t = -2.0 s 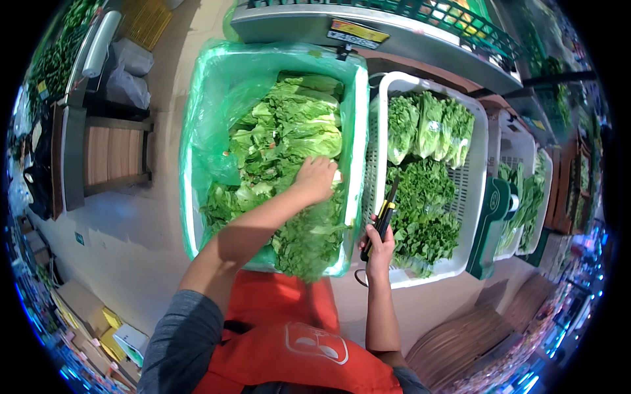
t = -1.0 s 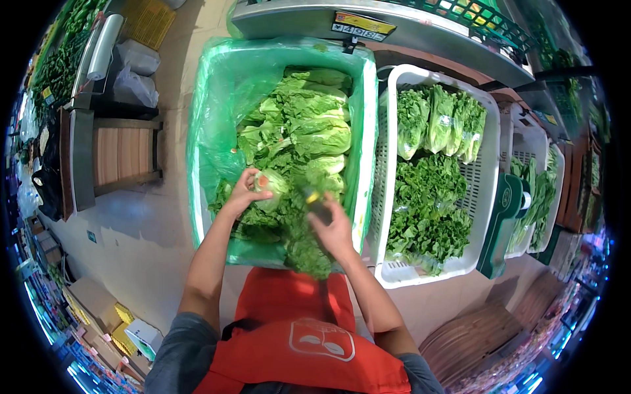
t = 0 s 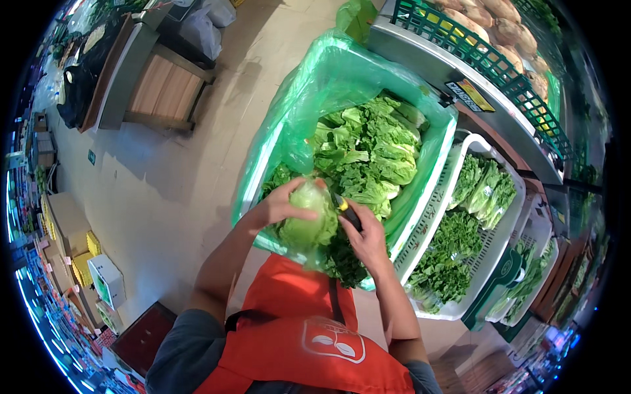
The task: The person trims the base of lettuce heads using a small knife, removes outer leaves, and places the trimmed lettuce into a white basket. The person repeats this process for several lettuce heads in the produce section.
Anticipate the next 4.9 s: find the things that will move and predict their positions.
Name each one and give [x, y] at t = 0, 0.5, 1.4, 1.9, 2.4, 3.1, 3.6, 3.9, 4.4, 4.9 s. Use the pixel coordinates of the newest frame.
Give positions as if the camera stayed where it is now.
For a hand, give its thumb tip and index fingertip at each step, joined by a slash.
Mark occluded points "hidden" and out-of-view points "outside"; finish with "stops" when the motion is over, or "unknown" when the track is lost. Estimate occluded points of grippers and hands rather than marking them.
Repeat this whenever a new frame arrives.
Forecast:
black and yellow utility knife: [345, 209] [324, 213] [305, 197] [341, 201] [388, 205] [388, 201] [386, 207] [405, 206] [400, 198] [343, 194]
green lettuce head: [308, 217] [289, 235] [276, 244] [300, 217] [297, 208] [306, 175] [312, 152] stops
green lettuce head: [370, 187] [370, 187] [370, 187] [370, 187] [370, 187] [364, 188] [363, 196] [368, 194] [333, 223] [304, 212]
left hand: [315, 215]/[316, 183] [301, 230]/[307, 202] [283, 251]/[295, 220] [301, 234]/[300, 194] [302, 223]/[303, 192] [355, 193]/[353, 169] [347, 211]/[358, 193] [356, 242]/[367, 223] [328, 210]/[338, 191] [310, 222]/[295, 180]
right hand: [344, 220]/[349, 200] [344, 230]/[340, 206] [299, 218]/[302, 210] [327, 214]/[328, 207] [370, 204]/[375, 210] [373, 193]/[378, 198] [374, 196]/[382, 199] [386, 206]/[398, 201] [364, 212]/[372, 197] [333, 208]/[344, 194]

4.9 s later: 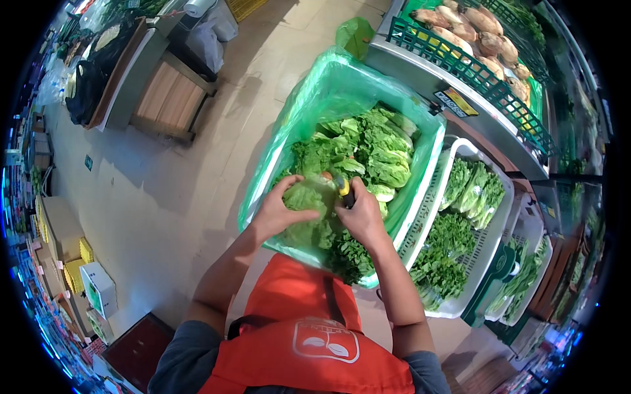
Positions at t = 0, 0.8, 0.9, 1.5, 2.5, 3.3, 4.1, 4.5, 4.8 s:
black and yellow utility knife: [345, 191] [327, 183] [325, 182] [323, 186] [347, 195] [343, 202] [350, 202] [355, 201] [360, 204]
green lettuce head: [310, 209] [284, 236] [281, 237] [284, 220] [297, 222] [292, 227] [296, 233] [300, 231] [304, 232]
left hand: [316, 216]/[302, 180] [284, 236]/[305, 202] [281, 237]/[304, 204] [277, 199]/[293, 192] [283, 211]/[301, 187] [274, 208]/[294, 196] [282, 219]/[300, 203] [291, 235]/[300, 194] [281, 221]/[285, 172]
right hand: [337, 204]/[347, 192] [316, 214]/[323, 202] [318, 213]/[324, 202] [301, 195]/[315, 198] [320, 228]/[336, 213] [329, 232]/[335, 216] [338, 231]/[344, 219] [338, 228]/[342, 214] [337, 222]/[343, 209]

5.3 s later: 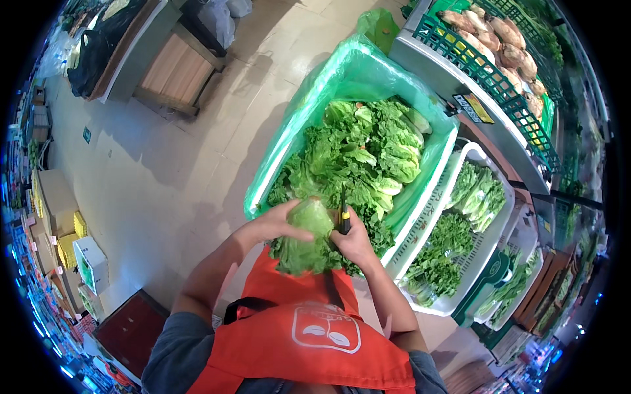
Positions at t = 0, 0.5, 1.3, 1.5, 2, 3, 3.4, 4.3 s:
black and yellow utility knife: [344, 216] [348, 206] [353, 202] [351, 202] [325, 203] [341, 199] [320, 210] [319, 208]
green lettuce head: [306, 234] [306, 234] [305, 243] [302, 246] [284, 210] [279, 219] stops
left hand: [310, 238]/[316, 204] [289, 227]/[297, 210] [285, 234]/[312, 215] [274, 238]/[311, 217] [281, 205]/[287, 176] [279, 205]/[291, 191] [283, 199]/[291, 194] [281, 197]/[288, 187]
right hand: [333, 231]/[334, 216] [339, 228]/[342, 216] [350, 221]/[345, 214] [349, 213]/[346, 205] [311, 213]/[328, 203] [325, 207]/[334, 206] [308, 226]/[314, 214] [318, 219]/[322, 204]

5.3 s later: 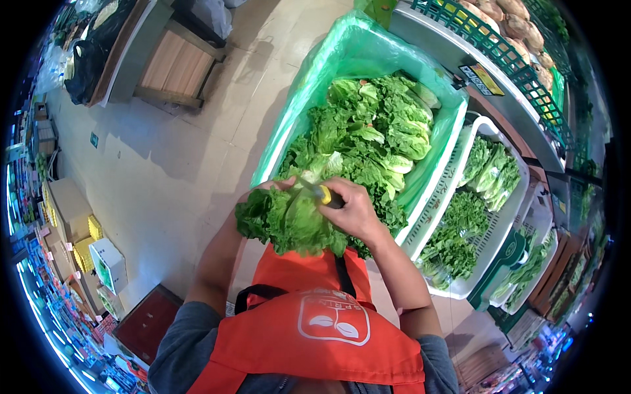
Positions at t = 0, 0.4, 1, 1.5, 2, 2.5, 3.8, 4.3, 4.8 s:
black and yellow utility knife: [325, 195] [359, 190] [349, 185] [337, 197] [349, 196] [342, 183] [369, 187] [359, 186] [366, 194]
green lettuce head: [294, 218] [293, 215] [300, 211] [302, 205] [300, 211] [309, 215] [344, 213] [330, 195] [326, 209]
left hand: [286, 175]/[303, 187] [289, 189]/[317, 184] [278, 201]/[305, 170] [314, 204]/[312, 177] [311, 209]/[311, 184] [313, 219]/[323, 192] [309, 183]/[322, 171] [332, 195]/[329, 169] [320, 196]/[327, 186]
right hand: [321, 205]/[320, 189] [342, 191]/[344, 181] [323, 194]/[329, 182] [344, 202]/[343, 190] [349, 202]/[351, 198] [331, 186]/[328, 187] [358, 199]/[353, 187] [343, 185]/[349, 180] [350, 197]/[346, 192]

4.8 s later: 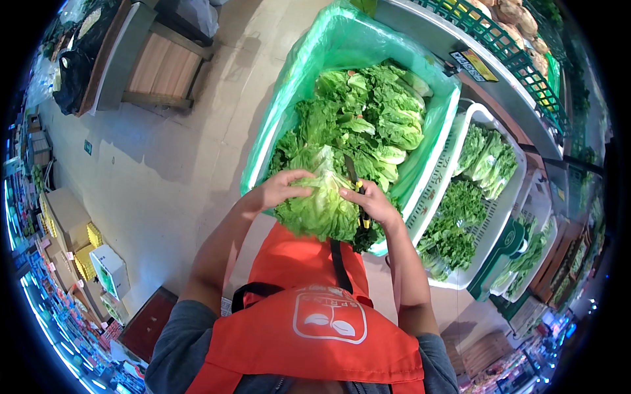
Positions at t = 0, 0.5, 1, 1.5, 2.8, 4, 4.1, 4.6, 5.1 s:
black and yellow utility knife: [358, 188] [354, 185] [348, 185] [325, 192] [371, 179] [413, 184] [416, 181] [433, 194] [408, 191]
green lettuce head: [317, 205] [317, 206] [310, 200] [307, 213] [319, 178] [369, 180] [368, 185] [389, 212] [363, 202]
left hand: [311, 192]/[318, 181] [306, 193]/[314, 181] [311, 192]/[316, 172] [307, 199]/[315, 186] [298, 178]/[305, 125] [374, 184]/[382, 124] [380, 178]/[393, 139] [315, 140]/[316, 123] [366, 206]/[368, 165]
right hand: [341, 192]/[337, 186] [339, 192]/[336, 189] [334, 192]/[342, 174] [330, 199]/[326, 186] [341, 184]/[344, 161] [407, 180]/[398, 148] [407, 179]/[401, 138] [423, 212]/[408, 159] [390, 198]/[397, 155]

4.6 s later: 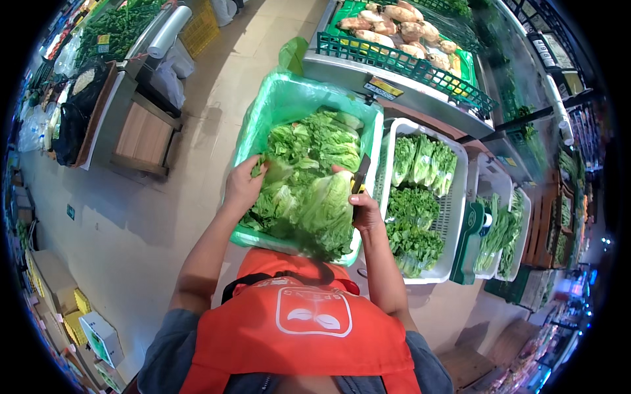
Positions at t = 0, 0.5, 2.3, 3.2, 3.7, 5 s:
black and yellow utility knife: [359, 187] [339, 191] [304, 206] [295, 190] [324, 190] hidden
green lettuce head: [284, 172] [284, 172] [284, 172] [277, 162] [291, 181] [330, 216]
green lettuce head: [328, 210] [307, 207] [265, 225] [265, 219] [279, 209] [294, 203]
left hand: [265, 172]/[265, 161] [307, 206]/[307, 182] [264, 233]/[267, 214] [260, 221]/[262, 213] [260, 194]/[278, 192] [304, 216]/[286, 175]
right hand: [352, 200]/[335, 169] [324, 197]/[326, 169] [297, 210]/[303, 206] [285, 167]/[289, 166] [309, 200]/[309, 184] [350, 220]/[331, 211]

